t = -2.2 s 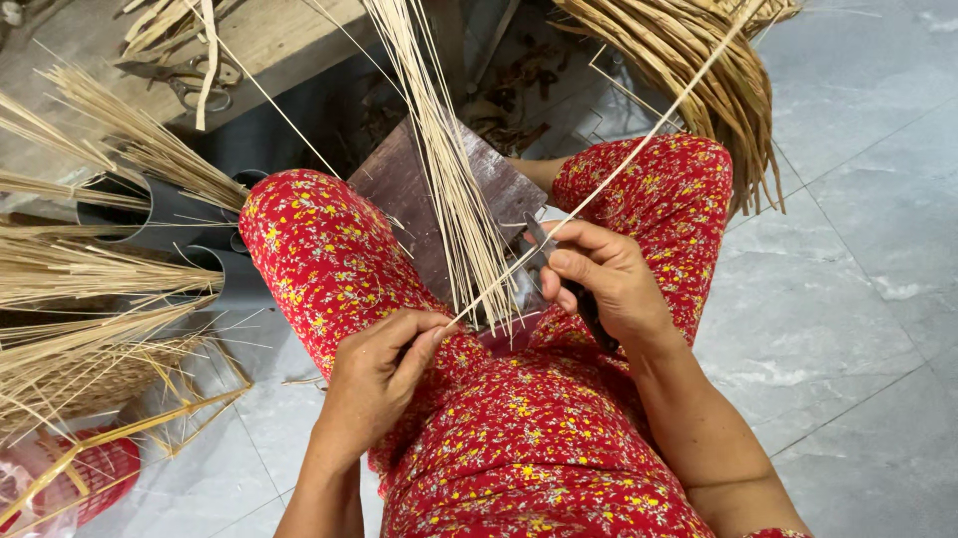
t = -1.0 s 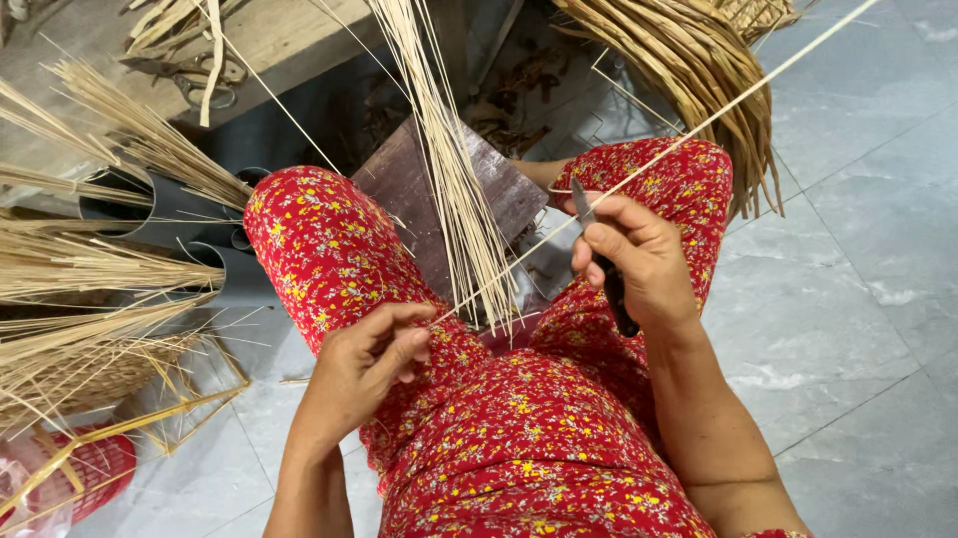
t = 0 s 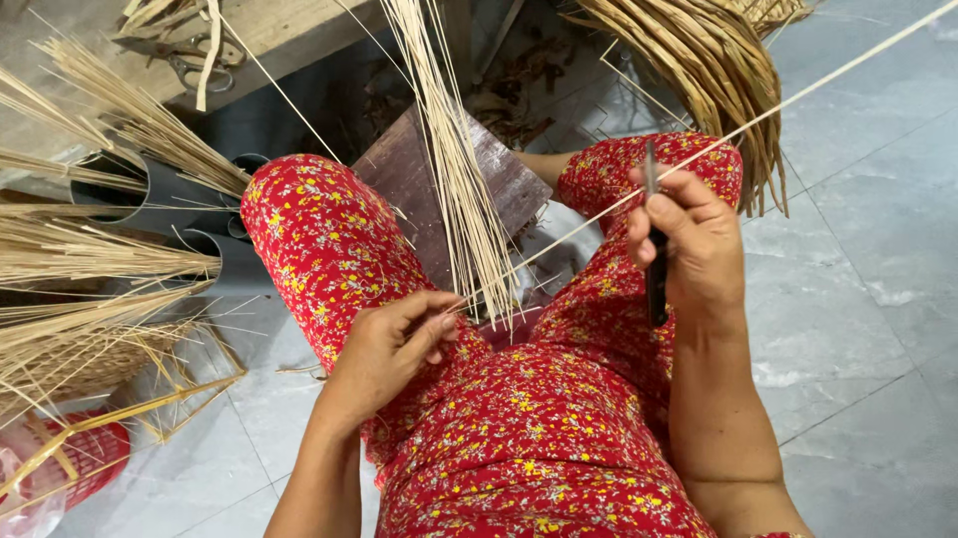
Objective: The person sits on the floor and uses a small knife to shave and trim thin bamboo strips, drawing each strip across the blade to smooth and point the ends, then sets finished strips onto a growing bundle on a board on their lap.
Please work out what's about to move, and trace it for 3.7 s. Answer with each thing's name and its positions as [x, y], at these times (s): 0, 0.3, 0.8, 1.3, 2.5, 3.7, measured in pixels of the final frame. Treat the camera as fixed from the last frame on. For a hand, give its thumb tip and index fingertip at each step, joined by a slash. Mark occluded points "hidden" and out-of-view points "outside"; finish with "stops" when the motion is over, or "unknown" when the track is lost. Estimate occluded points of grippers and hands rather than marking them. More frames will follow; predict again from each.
small black-handled knife: [654, 239] [566, 289] [634, 244] [614, 247] [530, 309] [588, 269]
thin bamboo strip: [696, 155] [632, 158] [637, 180] [612, 184] [617, 135] [569, 204]
left hand: [448, 318]/[461, 300] [461, 305]/[471, 293] [232, 266]/[240, 254] [477, 290]/[476, 266] [462, 310]/[472, 295] [443, 306]/[456, 298]
right hand: [653, 197]/[641, 176] [555, 250]/[537, 233] [627, 202]/[613, 184] [608, 208]/[594, 193] [517, 283]/[495, 266] [573, 223]/[554, 209]

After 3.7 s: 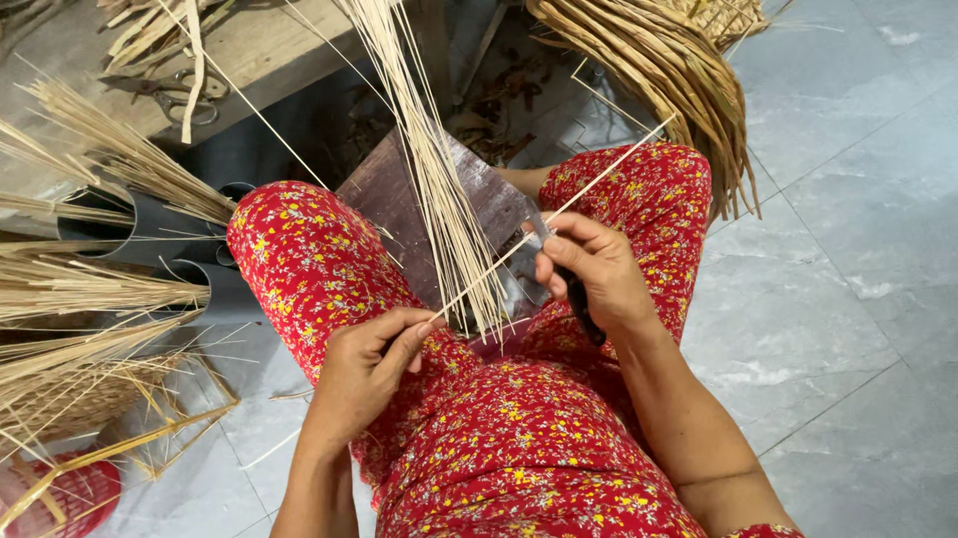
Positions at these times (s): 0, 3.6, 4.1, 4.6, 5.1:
small black-handled knife: [569, 284] [473, 280] [484, 270] [486, 264] [514, 270]
thin bamboo strip: [546, 223] [452, 224] [462, 218] [468, 216] [489, 220]
right hand: [551, 241]/[533, 228] [456, 263]/[436, 253] [467, 249]/[449, 241] [473, 245]/[455, 237] [494, 244]/[477, 236]

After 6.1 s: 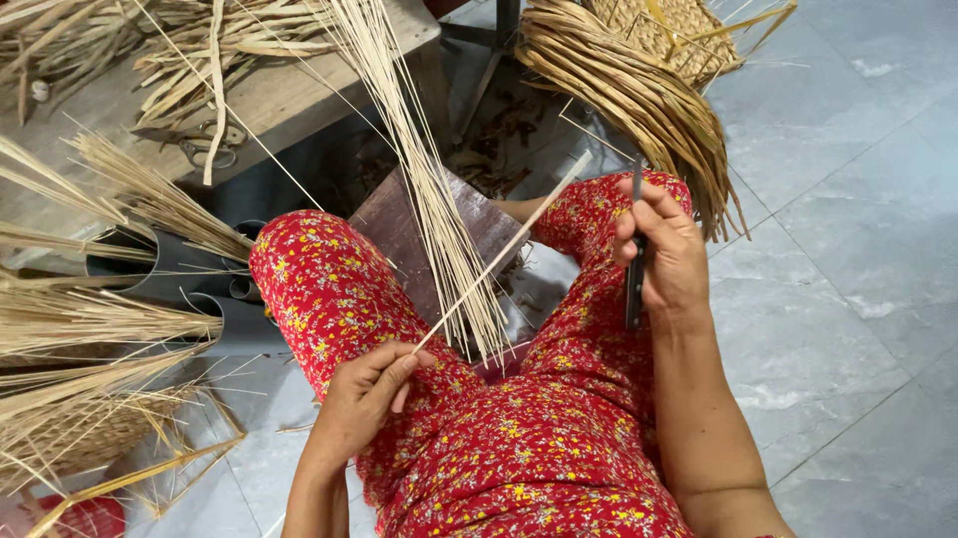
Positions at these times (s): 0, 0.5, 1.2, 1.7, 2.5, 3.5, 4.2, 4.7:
small black-handled knife: [636, 247] [512, 334] [649, 244] [558, 297] [494, 332] [567, 290] [497, 329] [512, 329]
thin bamboo strip: [479, 279] [489, 278] [483, 266] [480, 265] [478, 266] [512, 260] [485, 264] [493, 267]
right hand: [632, 206]/[619, 186] [488, 312]/[465, 296] [645, 201]/[632, 176] [535, 260]/[529, 215] [487, 322]/[463, 290] [545, 255]/[530, 240] [488, 318]/[464, 291] [485, 305]/[466, 296]

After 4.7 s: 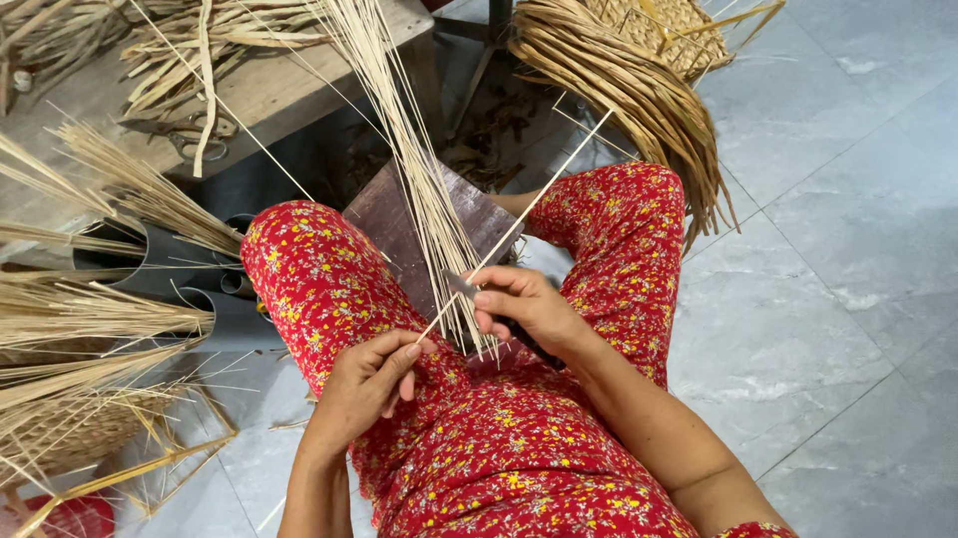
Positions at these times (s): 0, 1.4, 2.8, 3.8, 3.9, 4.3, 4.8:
small black-handled knife: [506, 321] [578, 268] [611, 261] [606, 306] [609, 308] [595, 320] [592, 319]
thin bamboo strip: [486, 260] [487, 254] [141, 142] [262, 168] [263, 172] [273, 191] [273, 191]
thin bamboo strip: [254, 140] [254, 140] [254, 140] [254, 140] [254, 140] [254, 140] [281, 185]
left hand: [416, 347]/[432, 349] [404, 351]/[422, 353] [95, 79]/[90, 51] [235, 136]/[214, 129] [243, 140]/[220, 132] [382, 159]/[382, 173] [338, 184]/[313, 189]
right hand: [478, 297]/[459, 289] [562, 235]/[564, 187] [606, 221]/[609, 194] [592, 272]/[588, 251] [594, 275]/[591, 254] [579, 291]/[571, 281] [574, 291]/[565, 281]

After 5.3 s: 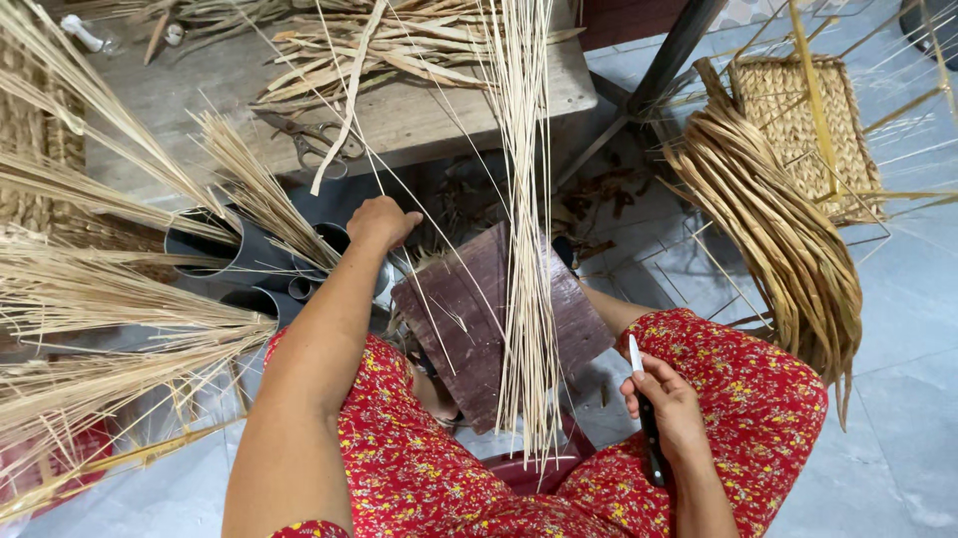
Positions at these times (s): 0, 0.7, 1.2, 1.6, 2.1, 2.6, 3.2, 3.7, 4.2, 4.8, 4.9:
small black-handled knife: [645, 408] [649, 407] [648, 409] [646, 411] [647, 410] [641, 415] [641, 410] [640, 401] [620, 395] [538, 389] [550, 386]
thin bamboo strip: [404, 187] [408, 194] [398, 187] [413, 202] [375, 178] [357, 186] stops
very thin bamboo strip: [472, 145] [472, 145] [472, 145] [472, 145] [472, 145] [472, 145] [469, 152] [459, 155] [411, 151] [475, 149] [475, 149]
left hand: [416, 217]/[395, 228] [422, 181]/[427, 183] [409, 185]/[414, 177] [423, 214]/[426, 210] [399, 201]/[397, 198] [451, 180]/[446, 175] [470, 139]/[466, 130] [460, 139]/[455, 128] [395, 77]/[400, 69] [427, 131]/[433, 121] [391, 138]/[392, 132]
right hand: [637, 373]/[629, 356] [641, 371]/[633, 355] [640, 373]/[630, 356] [638, 375]/[630, 359] [638, 374]/[628, 358] [630, 378]/[620, 361] [631, 373]/[621, 356] [628, 365]/[619, 348] [604, 361]/[596, 343] [512, 357]/[506, 363] [524, 354]/[517, 360]

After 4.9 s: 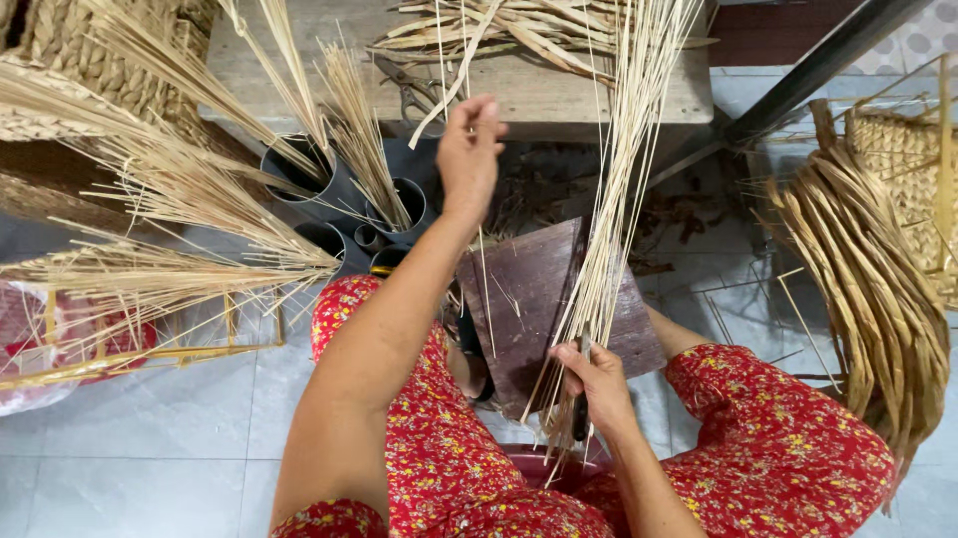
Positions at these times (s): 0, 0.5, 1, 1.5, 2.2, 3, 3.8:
small black-handled knife: [582, 389] [592, 392] [603, 382] [609, 389] [609, 386] [622, 407] [613, 440]
thin bamboo strip: [445, 97] [448, 155] [455, 149] [474, 135] [474, 135] [611, 258] [781, 350]
left hand: [491, 108]/[491, 102] [466, 188]/[461, 188] [461, 132]/[471, 124] [505, 147]/[507, 130] [499, 144]/[490, 130] [608, 257]/[635, 224] [530, 418]/[548, 405]
right hand: [563, 351]/[554, 355] [572, 355]/[568, 355] [586, 350]/[581, 338] [593, 351]/[589, 339] [592, 352]/[587, 341] [630, 368]/[605, 346] [612, 406]/[594, 373]

